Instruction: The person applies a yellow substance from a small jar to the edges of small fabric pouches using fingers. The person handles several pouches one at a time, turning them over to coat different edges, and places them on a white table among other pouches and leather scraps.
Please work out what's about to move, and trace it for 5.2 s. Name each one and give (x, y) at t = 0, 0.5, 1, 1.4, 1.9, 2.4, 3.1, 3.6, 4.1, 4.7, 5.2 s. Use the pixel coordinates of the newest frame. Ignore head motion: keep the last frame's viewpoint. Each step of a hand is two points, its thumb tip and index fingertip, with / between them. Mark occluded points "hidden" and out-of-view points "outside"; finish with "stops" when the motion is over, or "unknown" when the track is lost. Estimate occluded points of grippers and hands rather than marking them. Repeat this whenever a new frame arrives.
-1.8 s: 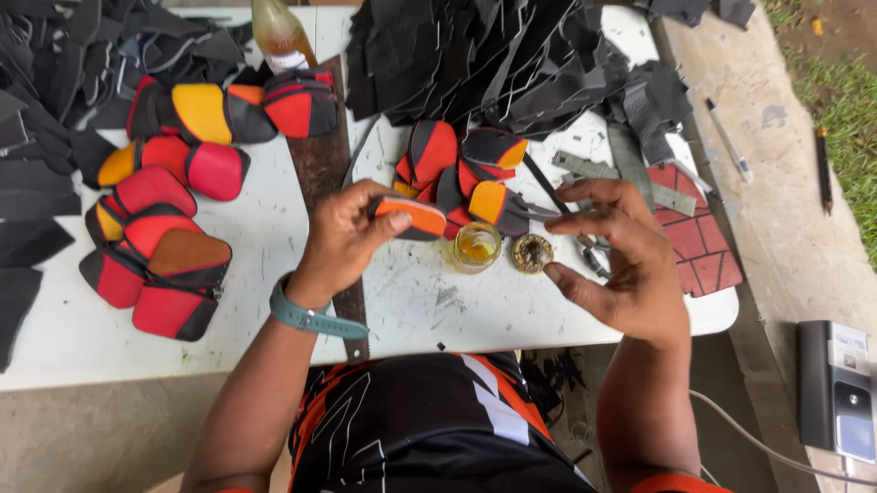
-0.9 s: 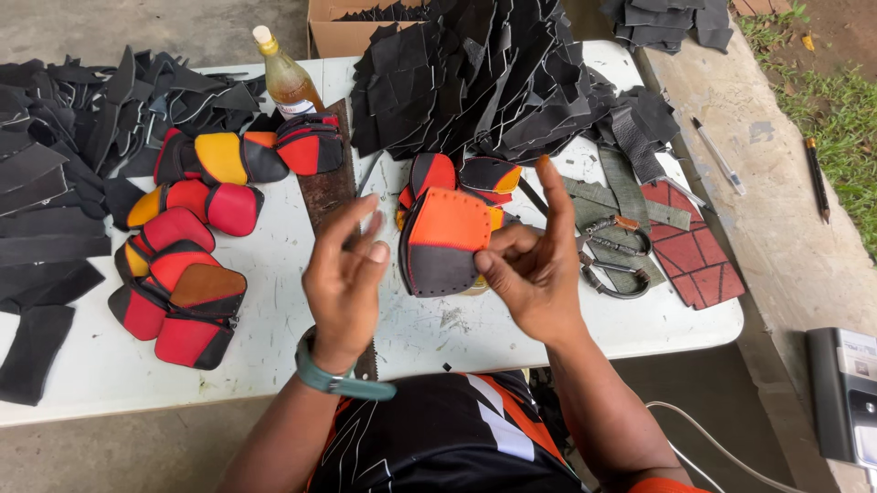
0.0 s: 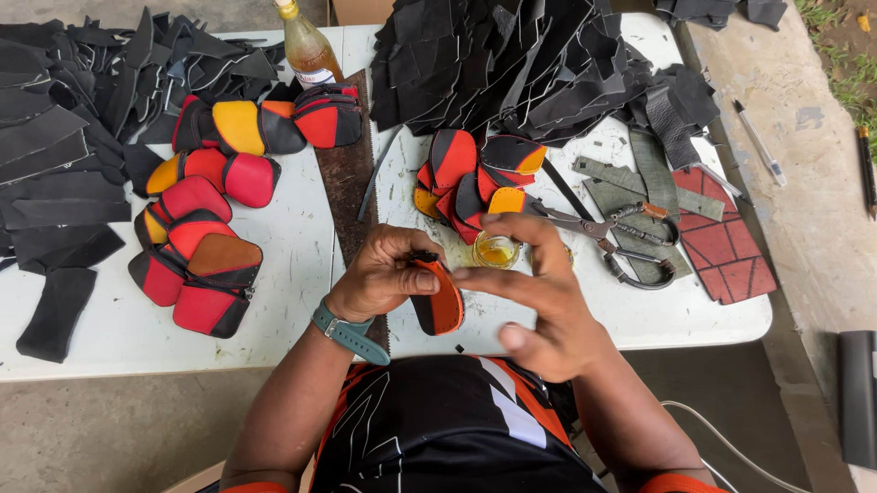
orange and black leather pouch: (437, 296) (433, 305) (405, 256) (414, 272) (412, 267) (435, 281) (417, 267) (414, 246) (411, 259) (418, 303) (404, 244)
left hand: (429, 282)/(438, 260) (431, 295)/(439, 282) (399, 248)/(402, 237) (414, 280)/(411, 260) (413, 267)/(414, 248) (435, 281)/(438, 259) (416, 256)/(422, 240) (410, 233)/(419, 220) (406, 247)/(418, 238) (415, 298)/(430, 267) (397, 247)/(410, 227)
right hand: (506, 329)/(469, 272) (481, 318)/(452, 262) (505, 296)/(487, 242) (523, 271)/(489, 264) (538, 296)/(507, 273) (507, 312)/(476, 281) (489, 303)/(454, 277) (468, 307)/(432, 258) (479, 279)/(447, 248) (479, 305)/(441, 262) (506, 284)/(491, 257)

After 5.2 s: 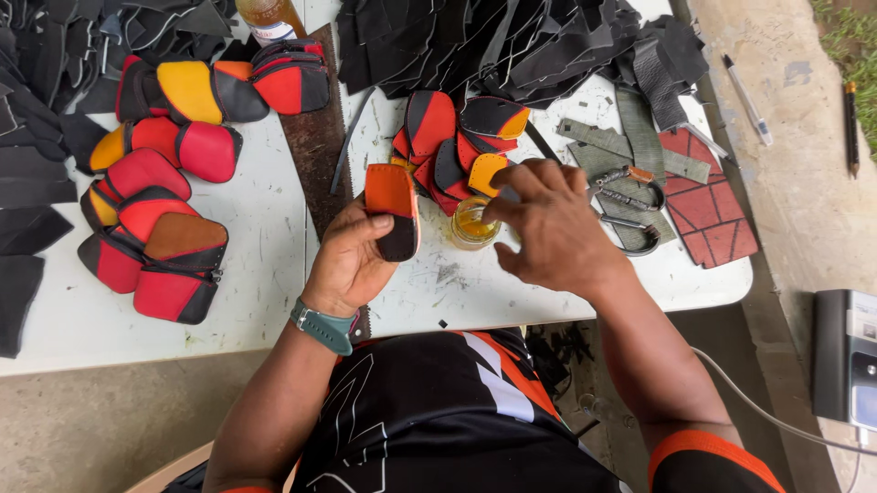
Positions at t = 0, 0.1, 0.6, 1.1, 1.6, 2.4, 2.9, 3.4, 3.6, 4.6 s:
orange and black leather pouch: (392, 212) (395, 211) (389, 223) (391, 218) (381, 216) (383, 194) (410, 214) (403, 192) (397, 183) (378, 185)
left hand: (384, 216)/(397, 194) (389, 221)/(400, 195) (393, 231)/(395, 202) (393, 232)/(401, 200) (382, 221)/(388, 193) (388, 211)/(386, 174) (410, 225)/(419, 196) (395, 204)/(403, 184) (395, 197)/(402, 178) (377, 198)/(379, 182)
right hand: (503, 253)/(486, 224) (501, 252)/(485, 227) (487, 259)/(481, 234) (462, 291)/(423, 235) (467, 273)/(443, 234) (525, 276)/(493, 240) (485, 268)/(457, 214) (476, 254)/(440, 212) (466, 251)/(424, 220) (491, 262)/(470, 231)

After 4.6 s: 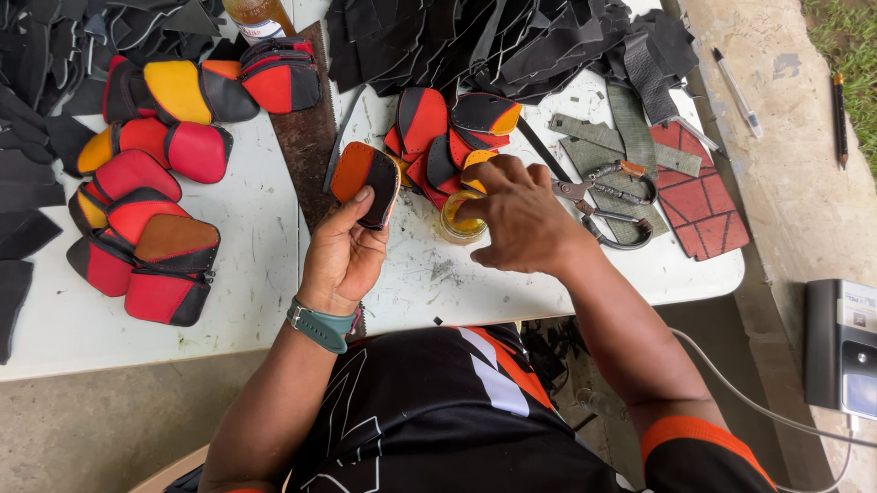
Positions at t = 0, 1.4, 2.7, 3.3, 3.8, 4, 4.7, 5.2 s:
orange and black leather pouch: (364, 183) (386, 181) (380, 189) (381, 184) (389, 197) (388, 195) (377, 188) (375, 186)
left hand: (364, 196)/(365, 180) (384, 192)/(388, 180) (373, 200)/(380, 193) (378, 197)/(382, 188) (380, 205)/(384, 195) (380, 204)/(387, 193) (372, 196)/(376, 185) (372, 199)/(374, 185)
right hand: (480, 258)/(459, 228) (462, 247)/(417, 215) (459, 234)/(413, 192) (448, 251)/(400, 222) (462, 234)/(425, 203) (464, 226)/(434, 170) (447, 246)/(398, 218) (450, 246)/(401, 211)

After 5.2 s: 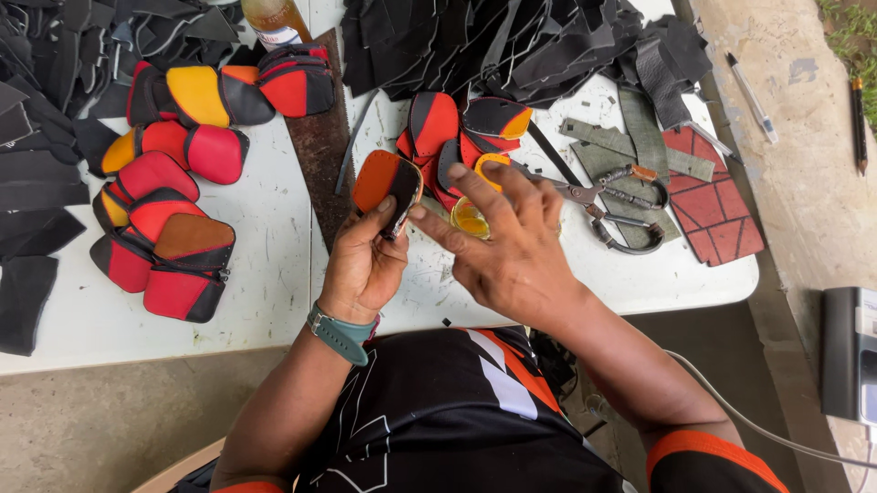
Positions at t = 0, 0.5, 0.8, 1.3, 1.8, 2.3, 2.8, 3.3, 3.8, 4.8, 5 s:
orange and black leather pouch: (388, 190) (372, 193) (372, 190) (396, 196) (391, 193) (398, 213) (362, 239) (390, 269) (446, 308) (411, 269) (391, 248)
left hand: (384, 202)/(387, 189) (370, 201)/(368, 188) (367, 201)/(367, 189) (389, 205)/(397, 196) (385, 205)/(390, 194) (390, 222)/(400, 207) (369, 243)/(357, 230) (395, 287)/(377, 271) (421, 316)/(430, 322) (407, 282)/(399, 280) (390, 265)/(383, 261)
right hand: (461, 250)/(414, 214) (500, 258)/(472, 223) (507, 246)/(468, 229) (480, 261)/(429, 222) (460, 262)/(405, 230) (473, 259)/(430, 217) (513, 250)/(471, 224) (523, 261)/(486, 234) (519, 282)/(460, 247) (490, 279)/(456, 221) (485, 299)/(460, 256)

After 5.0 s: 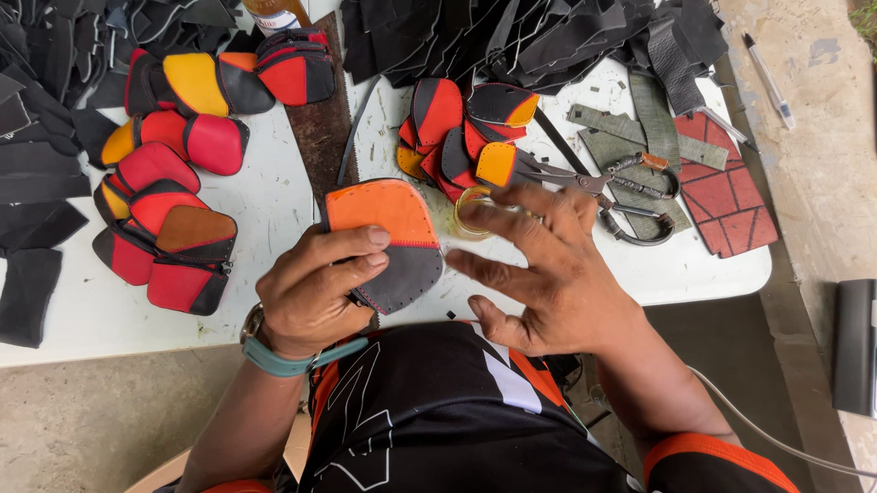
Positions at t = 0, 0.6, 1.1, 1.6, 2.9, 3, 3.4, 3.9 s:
orange and black leather pouch: (385, 245) (368, 232) (374, 232) (408, 237) (374, 200) (377, 200) (375, 193) (353, 216)
left hand: (385, 263)/(377, 259) (363, 255)/(366, 245) (364, 254)/(377, 243) (404, 253)/(406, 249) (396, 226)/(379, 213) (395, 224)/(378, 210) (397, 217)/(380, 202) (348, 223)/(334, 218)
right hand: (481, 297)/(456, 254) (492, 241)/(481, 218) (506, 237)/(468, 222) (517, 286)/(472, 210) (466, 293)/(431, 245) (469, 293)/(425, 256) (461, 292)/(417, 266) (520, 251)/(478, 230)

